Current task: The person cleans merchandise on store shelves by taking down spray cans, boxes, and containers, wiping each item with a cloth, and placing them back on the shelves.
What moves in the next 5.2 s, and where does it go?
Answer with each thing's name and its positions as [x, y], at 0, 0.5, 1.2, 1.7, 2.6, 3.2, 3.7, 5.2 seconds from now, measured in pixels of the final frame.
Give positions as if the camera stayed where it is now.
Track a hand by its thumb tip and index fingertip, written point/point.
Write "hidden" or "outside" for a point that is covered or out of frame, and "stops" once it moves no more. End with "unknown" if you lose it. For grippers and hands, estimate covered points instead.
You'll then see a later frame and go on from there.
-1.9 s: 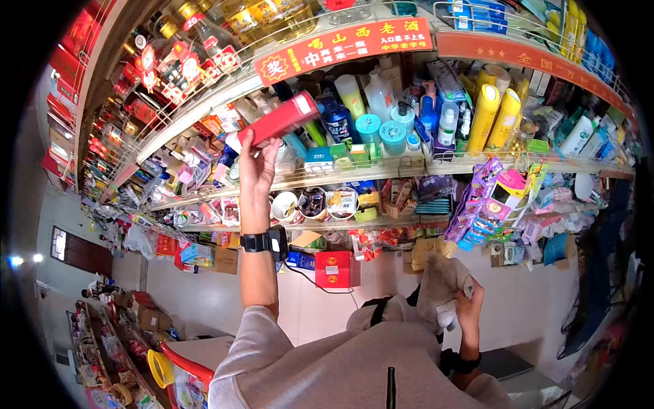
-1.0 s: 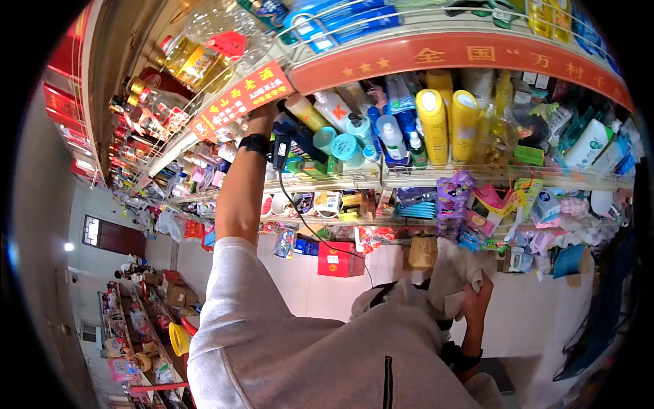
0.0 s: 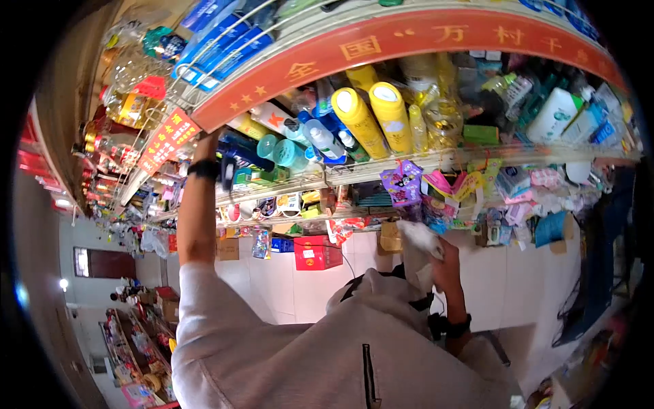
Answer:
grey-white cleaning cloth: [419, 248] [325, 270] [266, 299] [288, 296] [435, 335] [458, 294] [458, 276] [518, 250]
strip of purple packets: [405, 189] [405, 189] [405, 189] [405, 189] [405, 189] [405, 189] [405, 189] [430, 203]
left hand: [231, 104]/[228, 102] [218, 238]/[215, 229] [239, 293]/[244, 291] [267, 301]/[282, 286] [422, 344]/[426, 322] [406, 296]/[400, 299] [397, 288]/[402, 274] [470, 234]/[468, 214]
right hand: [432, 253]/[434, 237] [335, 276]/[333, 267] [278, 306]/[277, 302] [304, 299]/[301, 288] [476, 332]/[459, 313] [477, 306]/[470, 289] [482, 285]/[478, 267] [524, 271]/[529, 255]

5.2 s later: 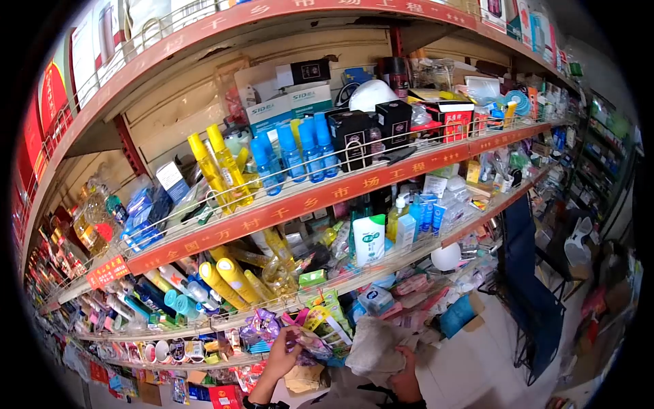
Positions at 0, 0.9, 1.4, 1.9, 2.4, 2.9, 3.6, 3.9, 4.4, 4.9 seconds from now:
grey-white cleaning cloth: [376, 348] [418, 341] [439, 339] [451, 335] stops
black spray can cap: [394, 64] [394, 64] [394, 64] [394, 64] [394, 64] [394, 64] [399, 62] [389, 59] [383, 54] [374, 45]
left hand: [303, 344]/[298, 331] [354, 216]/[348, 204] [414, 73]/[379, 59] [410, 86]/[376, 73] [407, 81]/[396, 83] [405, 81]/[394, 87] [395, 86]/[411, 77] [400, 79]/[395, 80] [397, 70]/[387, 72] [380, 54]/[370, 53]
right hand: [389, 360]/[393, 347] [414, 362]/[433, 344] [441, 366]/[458, 342] [450, 356]/[469, 336] [452, 349]/[471, 333] [450, 356]/[469, 335] [474, 341]/[466, 335] [473, 339]/[463, 331] [476, 338]/[470, 331] [456, 348]/[469, 333]

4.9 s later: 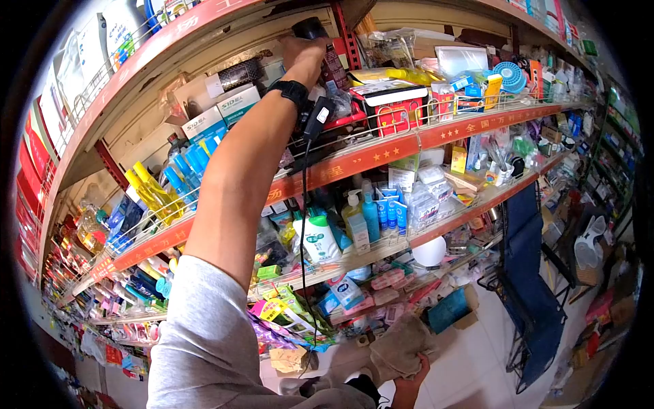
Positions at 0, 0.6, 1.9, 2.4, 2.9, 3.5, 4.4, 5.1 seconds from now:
grey-white cleaning cloth: [401, 348] [396, 350] [335, 348] [277, 339] [267, 319] [251, 310] [243, 312] [248, 312]
red spray can: [329, 63] [314, 46] [178, 274] [179, 297] [192, 322] [219, 328] [224, 325] [228, 324]
black spray can cap: [309, 29] [270, 22] [142, 239] [141, 256] [160, 276] [195, 291] [204, 295] [208, 290]
left hand: [315, 37]/[306, 39] [294, 17]/[294, 25] [131, 256]/[156, 250] [138, 276]/[161, 262] [154, 297]/[184, 276] [207, 313]/[200, 295] [222, 335]/[208, 307] [216, 326]/[206, 306]
right hand: [397, 366]/[417, 352] [383, 375]/[412, 357] [358, 355]/[355, 342] [295, 351]/[296, 333] [281, 329]/[283, 309] [246, 318]/[245, 302] [227, 321]/[238, 307] [229, 313]/[240, 303]

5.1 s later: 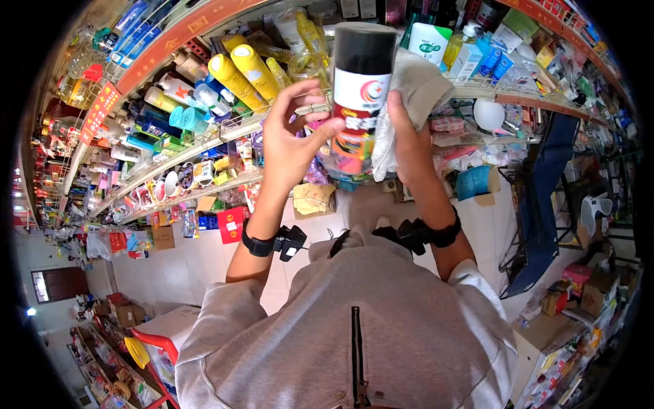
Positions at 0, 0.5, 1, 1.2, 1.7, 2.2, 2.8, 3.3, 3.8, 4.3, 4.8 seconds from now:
grey-white cleaning cloth: [415, 97] [401, 94] [393, 100] [390, 101] [388, 85] [351, 144] [399, 108] [404, 114] [407, 122] [415, 125] [364, 142]
red spray can: [357, 118] [346, 124] [340, 124] [338, 130] [335, 152] [321, 170] [342, 163] [343, 167] [346, 171] [329, 191] [329, 178]
black spray can cap: [365, 48] [336, 52] [337, 52] [331, 63] [372, 126] [378, 131] [385, 136] [383, 145] [384, 154] [366, 141] hidden
left hand: [337, 120]/[321, 87] [352, 141]/[329, 101] [352, 130]/[334, 90] [354, 143]/[337, 98] [345, 172]/[337, 114] [347, 187]/[337, 152] [348, 183]/[349, 130] [348, 188]/[349, 134] [353, 192]/[354, 137] [343, 204]/[347, 150] [353, 195]/[338, 150]
right hand: [394, 92]/[380, 87] [381, 89]/[369, 85] [371, 95]/[361, 91] [369, 103]/[357, 98] [401, 144]/[403, 97] [357, 175]/[346, 117] [382, 157]/[401, 115] [377, 172]/[409, 125] [372, 176]/[403, 136] [435, 134]/[432, 119] [373, 164]/[378, 123]

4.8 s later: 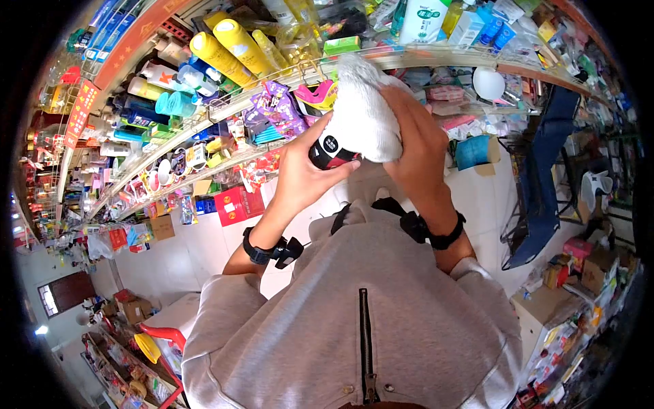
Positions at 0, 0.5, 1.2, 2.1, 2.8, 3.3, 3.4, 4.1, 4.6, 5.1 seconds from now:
grey-white cleaning cloth: [366, 110] [371, 115] [405, 107] [357, 115] [390, 137] [403, 133] [408, 129] [374, 113] [384, 120] [378, 142]
red spray can: [329, 151] [319, 135] [339, 174] [342, 162] [332, 132] [329, 134] [326, 137] [339, 170] [334, 173] [330, 181]
black spray can cap: hidden hidden [359, 97] hidden [339, 78] [338, 87] [336, 88] [361, 142] [375, 153] [365, 169]
left hand: [356, 169]/[337, 120] [335, 134]/[319, 91] [335, 160]/[361, 136] [349, 157]/[336, 114] [356, 143]/[303, 86] [357, 150]/[309, 91] [353, 152]/[305, 93] [347, 185]/[332, 125] [342, 191]/[338, 145] [336, 196]/[332, 147]
right hand: [377, 134]/[381, 90] [369, 139]/[383, 78] [417, 88]/[399, 73] [358, 138]/[366, 97] [369, 156]/[397, 105] [388, 166]/[422, 132] [411, 149]/[437, 130] [382, 139]/[382, 93] [390, 154]/[397, 104] [371, 190]/[380, 126]

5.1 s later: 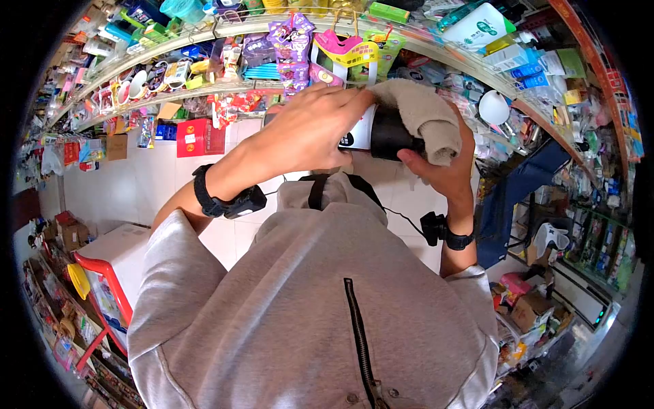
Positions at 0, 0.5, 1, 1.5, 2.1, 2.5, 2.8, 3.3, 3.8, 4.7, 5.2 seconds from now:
grey-white cleaning cloth: [421, 112] [421, 120] [419, 119] [407, 129] [393, 148] [377, 107] [366, 118] [379, 91] [367, 100] [481, 134] [529, 155]
red spray can: [353, 131] [349, 154] [353, 159] [345, 165] [319, 185] [331, 117] [326, 96] [320, 140] [332, 74] [486, 72] hidden
black spray can cap: [395, 133] [396, 146] [397, 151] [383, 156] [368, 180] [357, 99] [354, 84] [353, 77] [357, 58] [501, 9] hidden
left hand: [351, 150]/[370, 96] [336, 170]/[362, 117] [347, 176]/[359, 122] [344, 172]/[353, 133] [343, 210]/[371, 157] [344, 140]/[347, 97] [318, 107]/[329, 52] [331, 126]/[366, 97] [335, 92]/[323, 15] [517, 82]/[490, 16] unknown
right hand: [394, 157]/[428, 99] [392, 167]/[429, 108] [402, 153]/[430, 114] [406, 147]/[404, 114] [385, 181]/[372, 133] [404, 76]/[386, 72] [402, 85]/[385, 81] [397, 67]/[373, 58] [401, 69]/[393, 67] [478, 132]/[495, 118] [531, 159]/[534, 148]

